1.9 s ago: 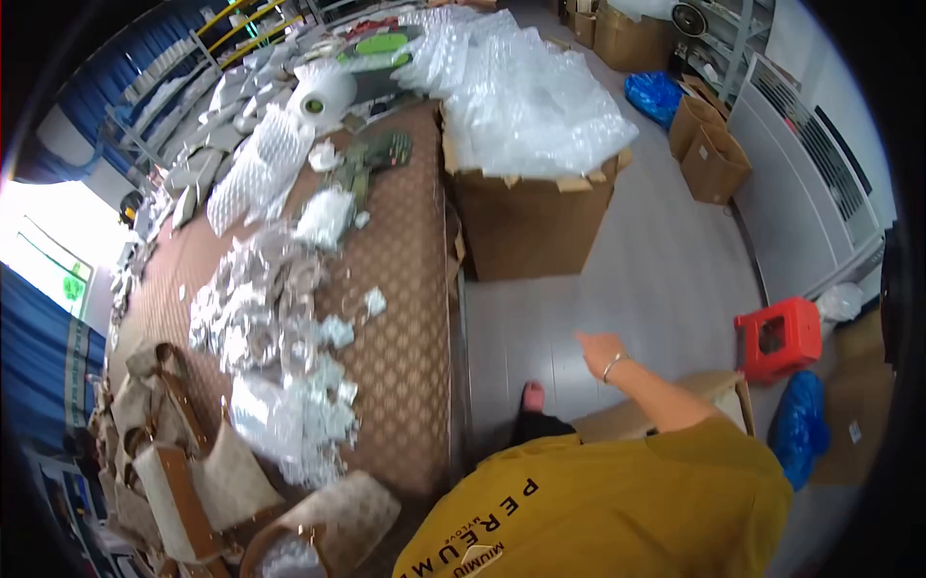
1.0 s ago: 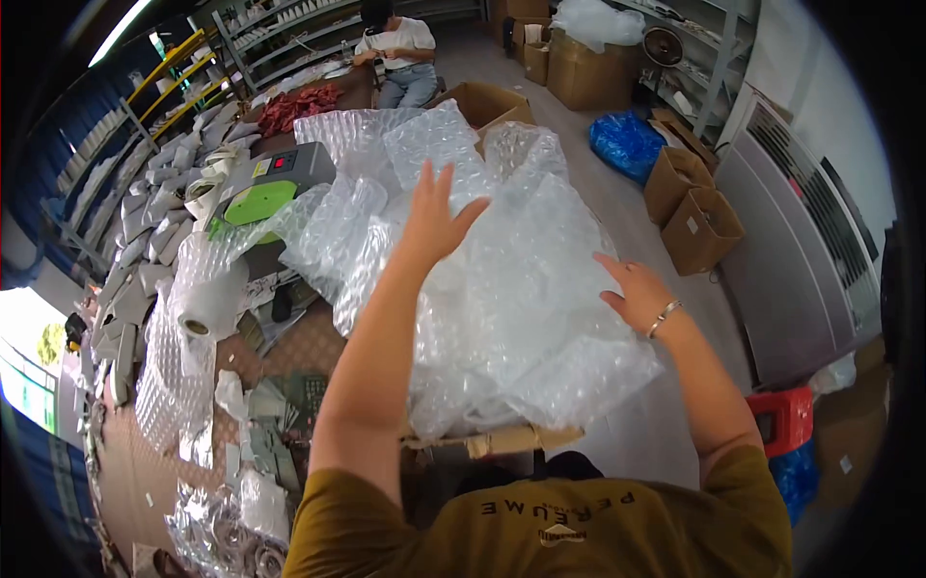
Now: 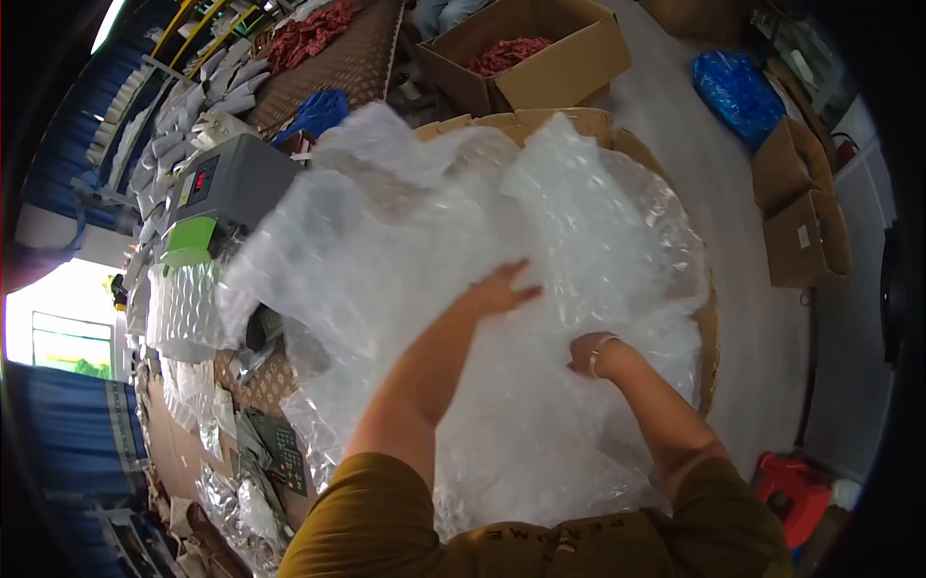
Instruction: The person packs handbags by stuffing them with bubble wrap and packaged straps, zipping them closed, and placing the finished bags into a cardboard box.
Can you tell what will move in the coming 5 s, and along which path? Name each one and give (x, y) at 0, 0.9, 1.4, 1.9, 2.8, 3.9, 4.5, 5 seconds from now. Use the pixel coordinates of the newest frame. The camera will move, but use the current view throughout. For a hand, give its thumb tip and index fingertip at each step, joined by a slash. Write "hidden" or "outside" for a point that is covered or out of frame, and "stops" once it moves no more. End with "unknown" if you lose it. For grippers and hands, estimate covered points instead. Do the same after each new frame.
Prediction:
pile of clear bubble wrap: (492, 325) (498, 313) (529, 314) (515, 317) (518, 306) (535, 307) (513, 322) (526, 323)
left hand: (533, 287)/(516, 248) (449, 425)/(439, 352) (508, 368)/(494, 335) (506, 389)/(495, 358) (472, 464)/(466, 436) (542, 431)/(548, 382) (552, 403)/(552, 372) (544, 413)/(543, 376)
right hand: (565, 366)/(576, 350) (578, 304)/(586, 299) (607, 312)/(601, 305) (520, 209)/(505, 174) (604, 359)/(586, 319) (512, 183)/(456, 64) (594, 299)/(612, 286) (611, 330)/(622, 258)

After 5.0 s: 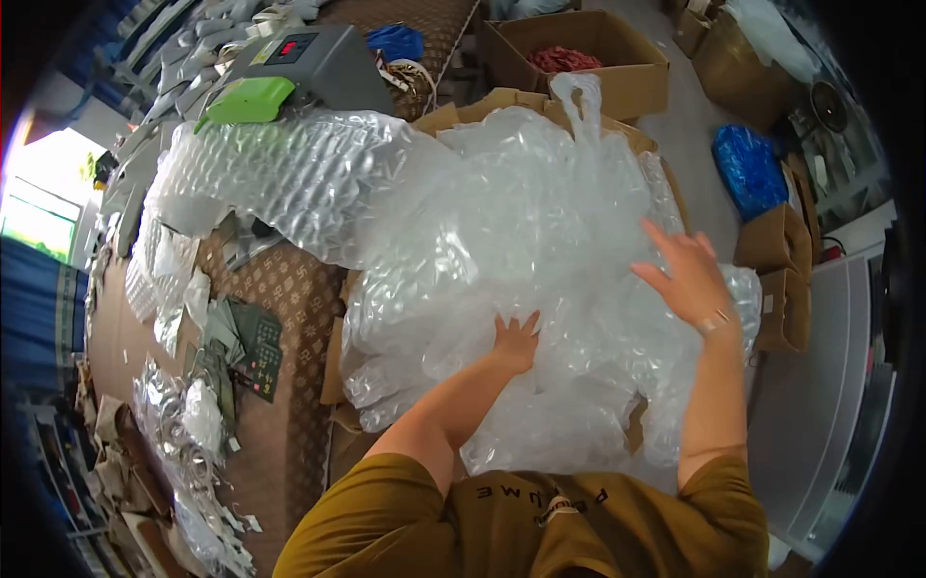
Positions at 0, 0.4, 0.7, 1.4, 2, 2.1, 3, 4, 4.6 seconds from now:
pile of clear bubble wrap: (528, 282) (548, 278) (559, 282) (508, 275) (483, 294) (468, 298) (463, 318) (474, 401) (474, 401)
left hand: (526, 366)/(531, 333) (529, 392)/(542, 363) (570, 298)/(556, 248) (537, 436)/(564, 404) (518, 340)/(506, 299) (514, 348)/(508, 305) (478, 451)/(498, 410) unknown
right hand: (635, 278)/(650, 232) (567, 350)/(598, 317) (582, 344)/(606, 310) (588, 261)/(594, 241) (576, 413)/(577, 321) (551, 433)/(562, 354) (459, 435)/(465, 396) unknown

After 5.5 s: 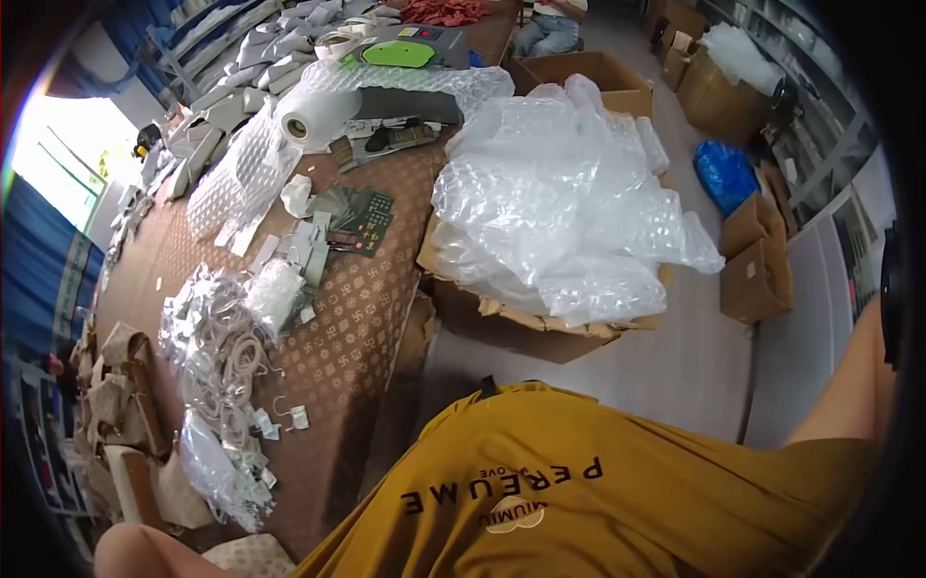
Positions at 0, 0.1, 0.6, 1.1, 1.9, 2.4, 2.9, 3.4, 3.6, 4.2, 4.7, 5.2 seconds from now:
pile of clear bubble wrap: (557, 195) (557, 195) (557, 195) (557, 195) (557, 195) (557, 195) (553, 174) (371, 455) stops

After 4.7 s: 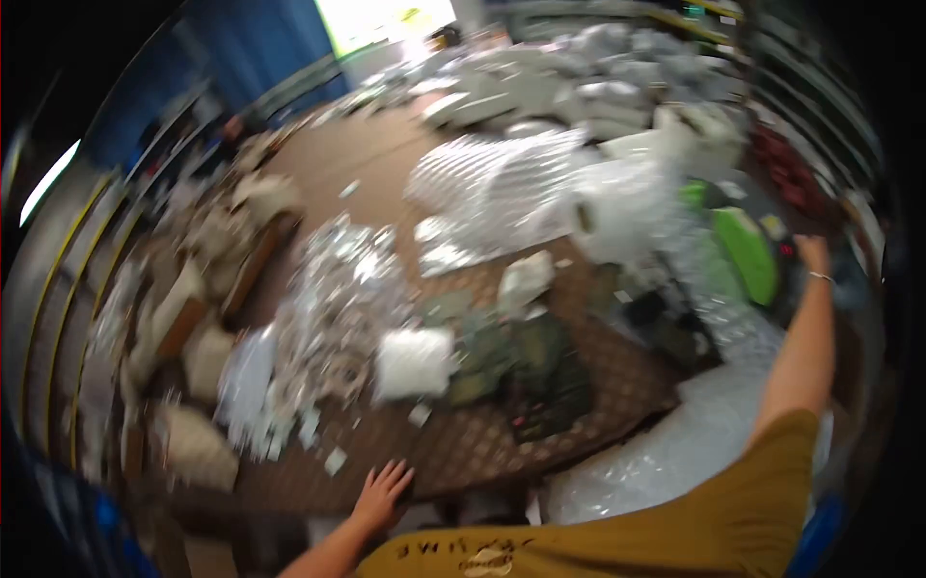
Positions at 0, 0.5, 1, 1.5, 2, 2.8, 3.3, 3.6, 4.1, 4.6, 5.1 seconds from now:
cardboard box of packed handbags: hidden outside outside outside outside hidden hidden hidden hidden hidden (211, 560)
cream patterned handbag with tan trim: (192, 448) (192, 448) (192, 448) (192, 448) (192, 448) (192, 448) (192, 448) (192, 448) (188, 445) (192, 447) (171, 452)
coiled strap in clear packet: hidden hidden hidden hidden (174, 474) (174, 474) (143, 455) (122, 423) (153, 431) (181, 451) hidden
left hand: (408, 506)/(411, 472) (364, 554)/(350, 531) outside outside (258, 576)/(255, 577) (167, 488)/(165, 479) (146, 476)/(144, 467) (110, 445)/(109, 428) (161, 460)/(161, 454) (153, 459)/(155, 458) (140, 454)/(138, 446)
right hand: (799, 229)/(803, 234) (530, 342)/(532, 313) (238, 524)/(228, 513) (231, 527)/(224, 524) (218, 520)/(214, 518) (163, 481)/(158, 472) (149, 475)/(149, 472) (116, 442)/(115, 435) (143, 441)/(145, 435) (173, 456)/(178, 454) (144, 450)/(146, 441)

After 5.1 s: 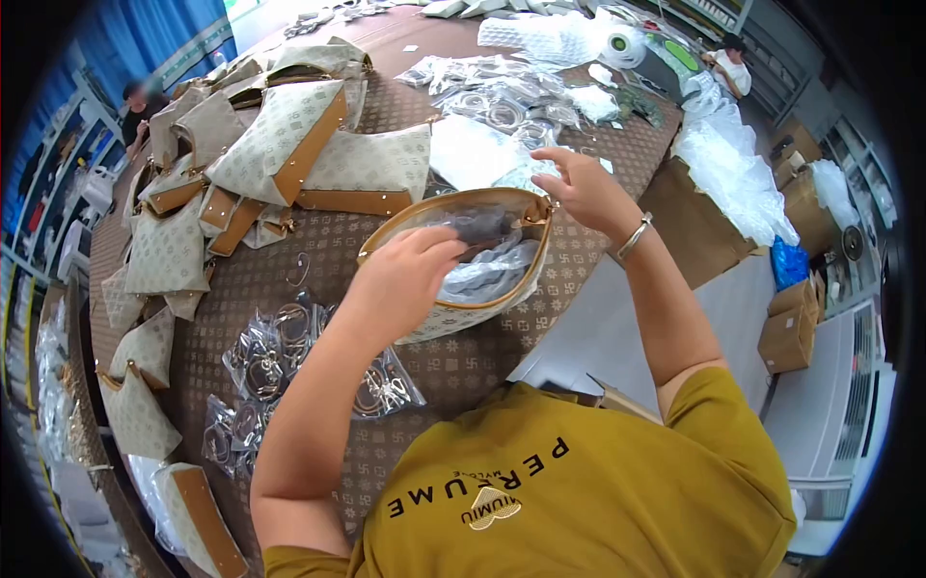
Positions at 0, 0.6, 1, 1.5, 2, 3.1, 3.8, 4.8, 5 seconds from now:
cream patterned handbag with tan trim: (463, 267) (454, 268) (451, 266) (446, 277) (448, 278) (485, 282) (464, 291) (464, 282) (473, 265)
left hand: (459, 278)/(462, 240) (507, 258)/(512, 229) (527, 207)/(533, 191) (518, 222)/(519, 214) (520, 227)/(520, 220) (475, 300)/(472, 287) (435, 311)/(441, 288) (428, 292)/(423, 235) (474, 337)/(455, 287)
right hand: (534, 186)/(529, 166) (519, 223)/(525, 219) (541, 195)/(532, 203) (548, 165)/(544, 176) (548, 162)/(546, 184) (491, 234)/(508, 234) (475, 253)/(486, 256) (494, 219)/(494, 229) (490, 205)/(484, 214)

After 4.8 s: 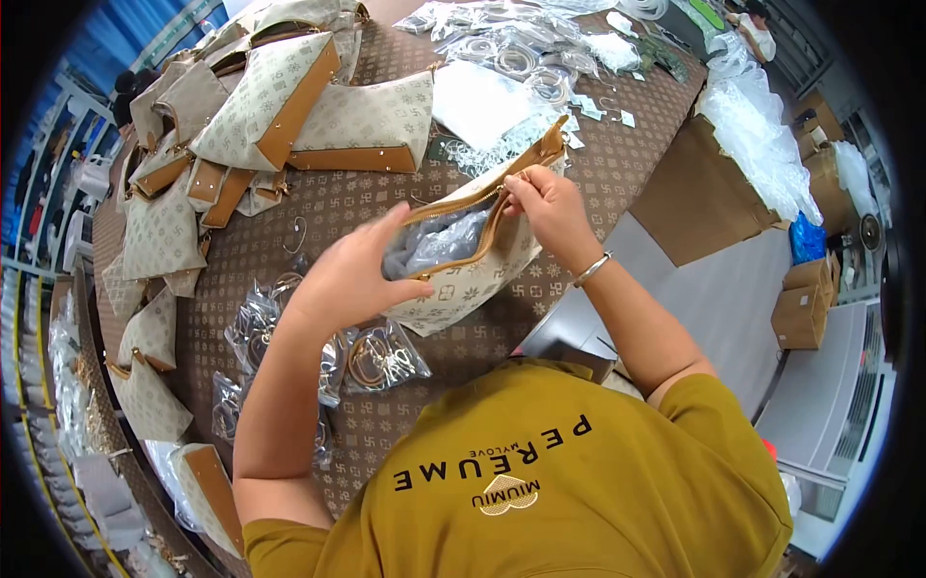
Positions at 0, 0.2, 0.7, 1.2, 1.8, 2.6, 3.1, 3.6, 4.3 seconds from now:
cream patterned handbag with tan trim: (470, 249) (481, 226) (485, 236) (485, 230) (487, 241) (487, 245) (481, 245) (476, 250) (478, 256)
left hand: (426, 270)/(417, 204) (479, 324)/(457, 262) (480, 269)/(483, 241) (489, 119)/(472, 108) (478, 221)/(434, 171) (489, 265)/(455, 194) (518, 320)/(504, 303) (516, 308)/(488, 294) (462, 230)/(442, 203)
right hand: (504, 181)/(503, 192) (498, 164)/(492, 174) (477, 208)/(479, 207) (484, 223)/(482, 208) (494, 201)/(490, 212) (494, 250)/(497, 251) (489, 248)/(495, 253) (486, 249)/(486, 252) (489, 262)/(485, 260)

